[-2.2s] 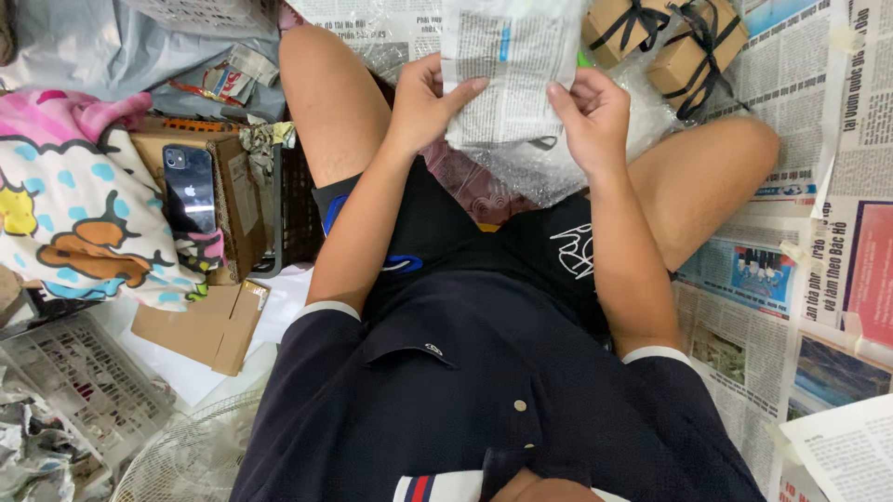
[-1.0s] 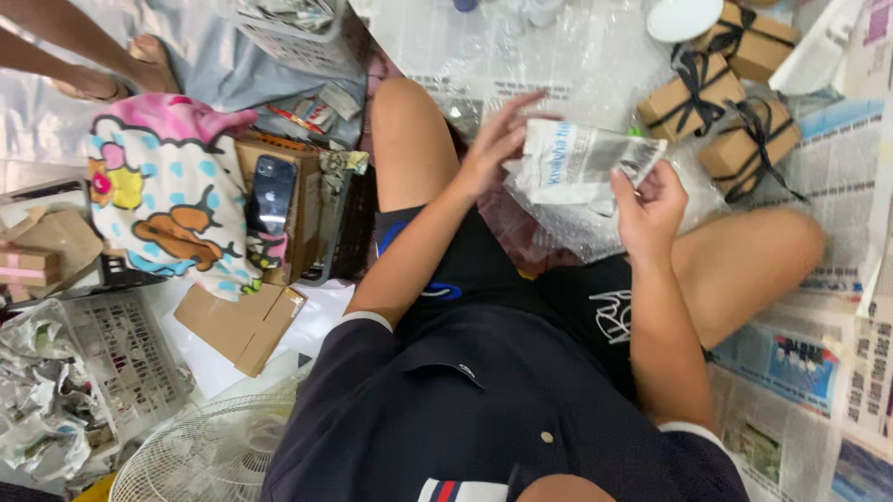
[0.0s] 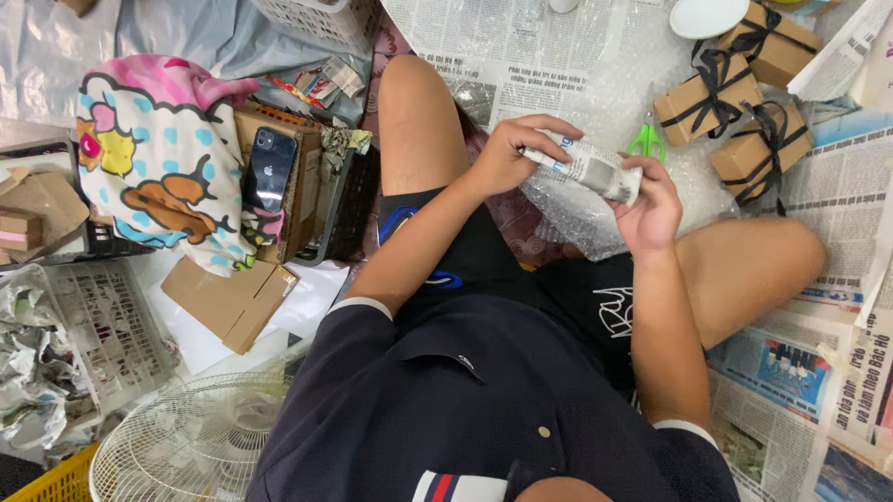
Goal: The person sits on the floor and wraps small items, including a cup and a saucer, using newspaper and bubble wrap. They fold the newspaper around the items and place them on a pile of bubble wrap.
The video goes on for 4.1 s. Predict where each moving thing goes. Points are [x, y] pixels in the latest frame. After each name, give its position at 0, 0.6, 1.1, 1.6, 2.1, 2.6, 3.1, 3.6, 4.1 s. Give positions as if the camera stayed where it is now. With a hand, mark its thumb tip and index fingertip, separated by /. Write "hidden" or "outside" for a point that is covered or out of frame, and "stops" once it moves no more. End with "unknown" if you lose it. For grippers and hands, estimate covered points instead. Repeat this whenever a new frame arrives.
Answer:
newspaper piece with blue headline: [586, 167] [582, 177] [573, 192] [582, 188] [593, 162] [589, 170] [582, 171] [591, 163] [582, 171]
left hand: [539, 162]/[567, 159] [569, 194]/[583, 159] [575, 196]/[579, 185] [567, 197]/[578, 185] [574, 166]/[579, 146] [571, 175]/[585, 154] [550, 162]/[574, 170] [567, 164]/[583, 134] [573, 162]/[578, 149]
right hand: [639, 178]/[632, 162] [598, 186]/[612, 161] [606, 183]/[607, 169] [594, 186]/[610, 156] [602, 169]/[607, 165] [602, 170]/[609, 156] [613, 171]/[606, 162] [589, 175]/[595, 158] [587, 182]/[588, 174]

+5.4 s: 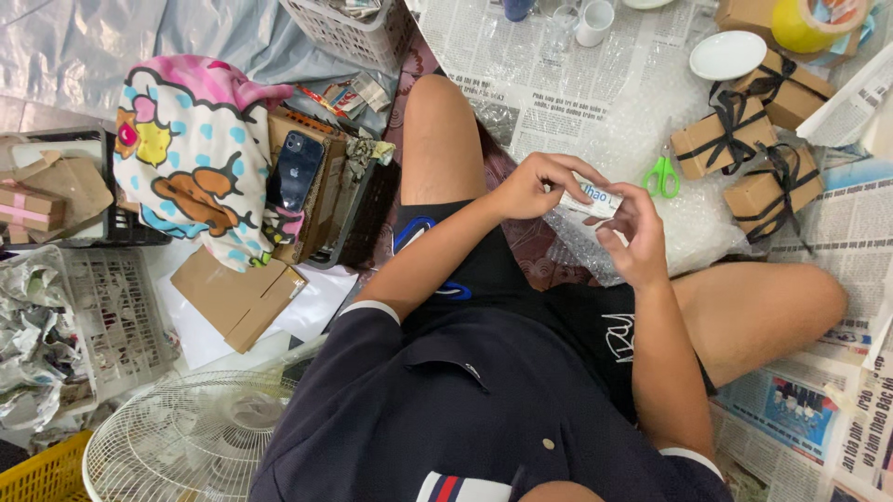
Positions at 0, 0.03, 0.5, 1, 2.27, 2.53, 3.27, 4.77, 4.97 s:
newspaper piece with blue headline: [592, 201] [591, 200] [602, 199] [553, 239] outside hidden hidden hidden hidden
left hand: [556, 195]/[588, 202] [557, 196]/[589, 203] [578, 213]/[601, 180] [524, 247]/[534, 232] outside unknown
right hand: [600, 226]/[611, 193] [601, 223]/[611, 192] [608, 213]/[620, 188] [563, 239]/[560, 228] [556, 112]/[539, 82] [547, 121]/[544, 82] [666, 65]/[668, 23] outside outside

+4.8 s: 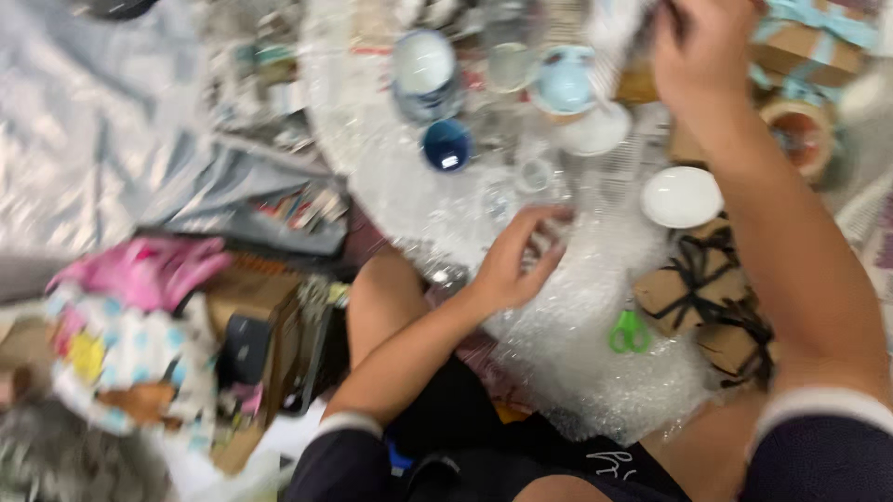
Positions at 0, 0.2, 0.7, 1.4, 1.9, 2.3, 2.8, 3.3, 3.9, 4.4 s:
crumpled newspaper sheet: [618, 35] [546, 244] [469, 420] [504, 405] [531, 358] [507, 376] [489, 360] [476, 313] [477, 340] [518, 399]
small tan cup with white inside: hidden hidden hidden [484, 372] [494, 358] [494, 371] [494, 391] [561, 411] [502, 276] [492, 344]
left hand: [557, 244]/[561, 205] [513, 243]/[525, 203] [452, 389]/[482, 355] [445, 322]/[489, 322] [472, 331]/[493, 311] [462, 327]/[485, 309] [468, 328]/[488, 315] [405, 320]/[425, 291] [404, 319]/[437, 294] [481, 349]/[501, 319]
right hand: [659, 29]/[658, 26] [587, 251]/[582, 243] [477, 447]/[466, 419] [535, 460]/[541, 445] [580, 442]/[585, 440] [481, 449]/[488, 429] [491, 432]/[495, 420] [583, 404]/[586, 386] [517, 288]/[518, 277] [557, 420]/[559, 368]

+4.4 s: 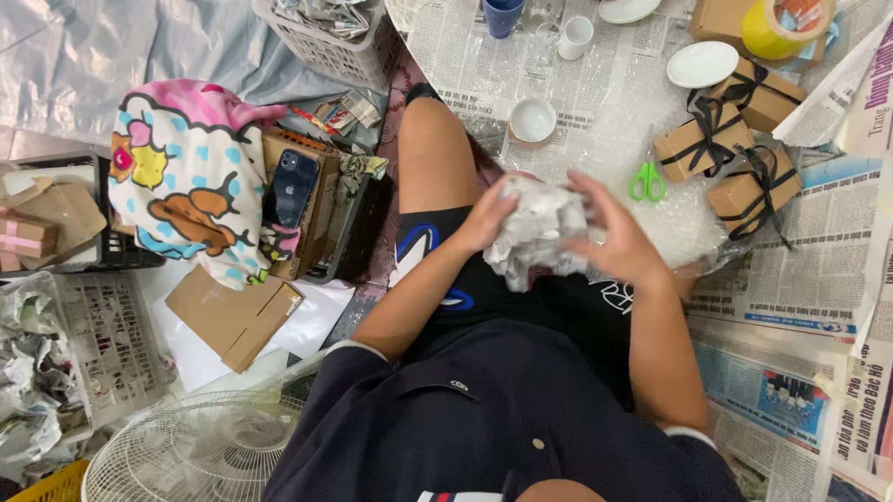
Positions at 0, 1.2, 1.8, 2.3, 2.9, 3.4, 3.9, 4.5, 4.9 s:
crumpled newspaper sheet: [537, 230] [561, 198] [569, 186] [564, 182] [546, 191] [508, 241] [511, 245] [507, 252] [489, 245]
left hand: [507, 190]/[524, 177] [506, 173]/[515, 174] [531, 194]/[534, 185] [520, 194]/[522, 184] [491, 208]/[495, 197] [470, 222]/[461, 221] [476, 234]/[463, 231] [456, 255]/[453, 248] [449, 251]/[448, 209]
right hand: [575, 222]/[579, 181] [605, 223]/[604, 214] [597, 224]/[601, 212] [599, 222]/[602, 211] [590, 224]/[593, 218] [567, 229]/[581, 184] [566, 231]/[566, 210] [540, 243]/[535, 205] [514, 246]/[516, 212]

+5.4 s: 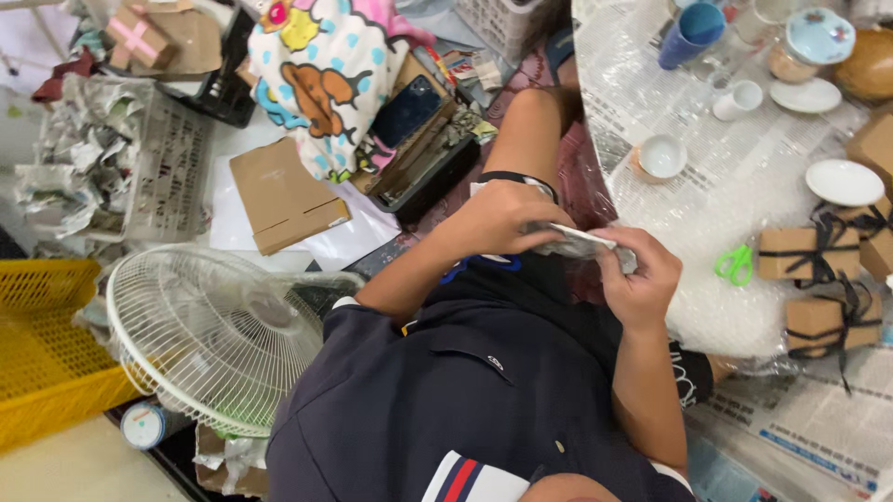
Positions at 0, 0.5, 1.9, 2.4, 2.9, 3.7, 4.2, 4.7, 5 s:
crumpled newspaper sheet: [586, 245] [570, 243] [618, 219] [619, 252] [614, 260] [608, 279] [639, 277] [647, 289] [657, 301]
left hand: [559, 241]/[563, 226] [553, 244]/[543, 226] [595, 191]/[592, 201] [608, 245]/[615, 226] [594, 242]/[606, 237] [602, 244]/[609, 242] [620, 251]/[621, 251] [642, 268]/[649, 262] [636, 280]/[650, 275]
right hand: [600, 241]/[607, 231] [606, 234]/[613, 226] [620, 253]/[638, 235] [632, 268]/[639, 258] [638, 275]/[638, 269] [630, 282]/[647, 269] [649, 295]/[664, 287] [664, 308]/[674, 301] [673, 320]/[683, 310]

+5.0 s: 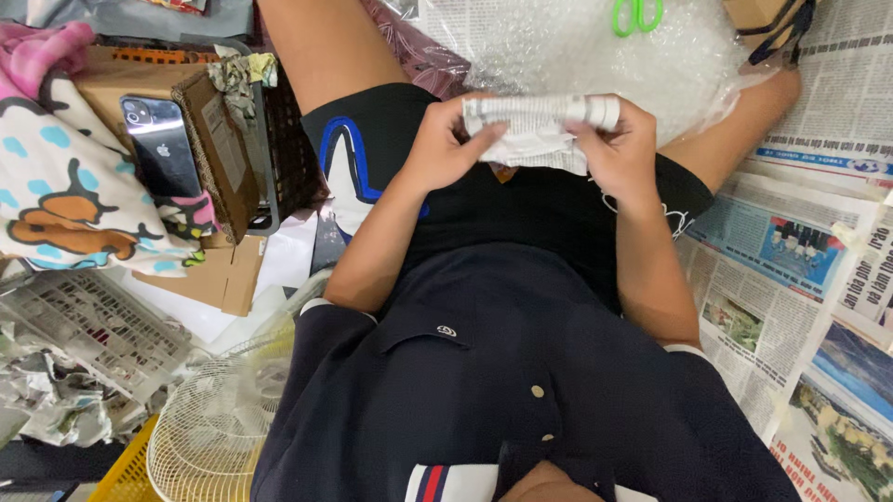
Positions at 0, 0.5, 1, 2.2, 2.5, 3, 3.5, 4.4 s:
crumpled newspaper sheet: [539, 130] [542, 152] [493, 174] [528, 105] [526, 115] [534, 107] [526, 107] hidden
left hand: [498, 134]/[508, 114] [496, 154]/[507, 154] [457, 157]/[496, 123] [514, 104]/[517, 77] [516, 112]/[516, 90] stops
right hand: [571, 127]/[573, 110] [608, 173]/[576, 159] [514, 165]/[509, 141] [541, 102]/[547, 79] [538, 106]/[537, 89] [540, 99]/[545, 92] [537, 103]/[546, 91] [453, 151]/[440, 106]

